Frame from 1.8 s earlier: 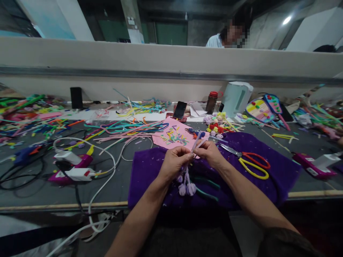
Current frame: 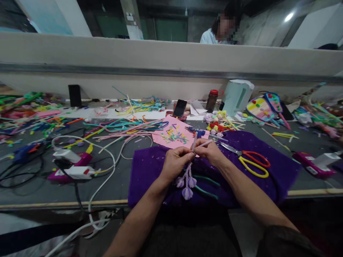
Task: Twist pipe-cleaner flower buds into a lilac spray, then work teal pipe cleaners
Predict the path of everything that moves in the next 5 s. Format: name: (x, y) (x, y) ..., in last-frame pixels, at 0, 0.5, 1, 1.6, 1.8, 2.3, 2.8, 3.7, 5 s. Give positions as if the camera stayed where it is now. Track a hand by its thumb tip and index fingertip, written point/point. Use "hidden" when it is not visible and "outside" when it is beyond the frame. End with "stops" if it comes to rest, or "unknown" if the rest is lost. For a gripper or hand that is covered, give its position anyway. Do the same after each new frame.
lilac pipe-cleaner flower spray: (188, 173) (186, 172) (187, 172) (187, 170) (188, 172) (191, 179) (187, 175) stops
left hand: (194, 155)/(193, 157) (196, 158)/(195, 158) (196, 157)/(194, 162) (196, 155)/(193, 156) (196, 156)/(192, 156) (197, 161)/(195, 164) (195, 155)/(192, 160) stops

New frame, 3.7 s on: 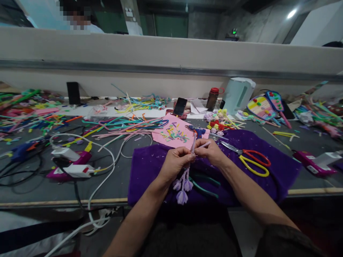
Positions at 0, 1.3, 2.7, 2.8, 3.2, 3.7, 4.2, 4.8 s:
lilac pipe-cleaner flower spray: (186, 174) (185, 174) (188, 173) (190, 169) (198, 175) (173, 125) (179, 128) (193, 139)
left hand: (196, 155)/(192, 159) (195, 156)/(191, 158) (194, 156)/(196, 158) (192, 154)/(196, 153) (195, 160)/(201, 154) (186, 131)/(186, 134) (189, 138)/(190, 140) (195, 143)/(199, 148)
right hand: (195, 152)/(194, 152) (194, 153)/(195, 152) (197, 151)/(198, 152) (199, 148)/(201, 150) (195, 146)/(200, 149) (208, 129)/(200, 136) (190, 149)/(192, 152) (199, 137)/(196, 137)

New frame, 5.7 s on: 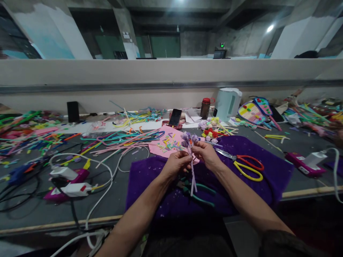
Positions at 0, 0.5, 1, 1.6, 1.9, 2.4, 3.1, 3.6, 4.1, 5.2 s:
lilac pipe-cleaner flower spray: (190, 151) (190, 151) (190, 152) (190, 153) (185, 149) (186, 147) (185, 150) (185, 151) (187, 150) (183, 146)
left hand: (193, 157)/(191, 159) (192, 155)/(189, 158) (190, 153)/(189, 153) (191, 155)/(190, 155) (189, 154)/(187, 154) (187, 152)/(186, 153) (187, 152)/(186, 154) (188, 153)/(185, 155) (189, 154)/(186, 155) (185, 152)/(184, 151)
right hand: (192, 148)/(194, 150) (191, 148)/(192, 150) (191, 148)/(191, 151) (192, 148)/(191, 152) (191, 155)/(191, 156) (189, 153)/(189, 153) (193, 148)/(191, 144) (192, 152)/(188, 147) (192, 151)/(190, 150) (187, 153)/(187, 157)

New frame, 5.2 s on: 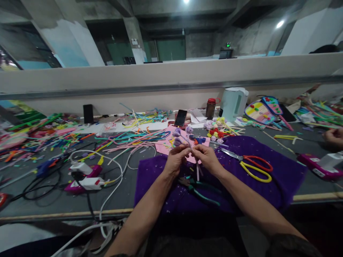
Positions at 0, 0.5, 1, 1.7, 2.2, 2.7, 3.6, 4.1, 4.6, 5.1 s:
lilac pipe-cleaner flower spray: (189, 144) (190, 144) (184, 146) (181, 142) (178, 141) (175, 141) (173, 144) (173, 145) stops
left hand: (190, 150)/(189, 149) (188, 148)/(189, 147) (187, 148)/(186, 149) (190, 150)/(189, 153) (189, 149)/(190, 148) (190, 150)/(191, 149) (191, 153)/(192, 152) (193, 155)/(194, 154) stops

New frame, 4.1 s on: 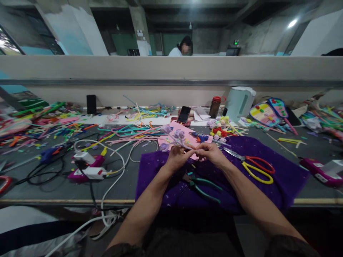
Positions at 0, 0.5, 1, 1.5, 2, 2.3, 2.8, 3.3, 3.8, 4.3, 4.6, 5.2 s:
left hand: (196, 151)/(197, 151) (195, 151)/(196, 152) (194, 152)/(197, 153) (194, 152)/(195, 154) (192, 149)/(193, 156) (193, 147)/(193, 154) (194, 147)/(194, 151) (193, 149)/(193, 153) (195, 147)/(193, 154) (197, 151)/(198, 155) (197, 154)/(196, 158) (193, 149)/(192, 155)

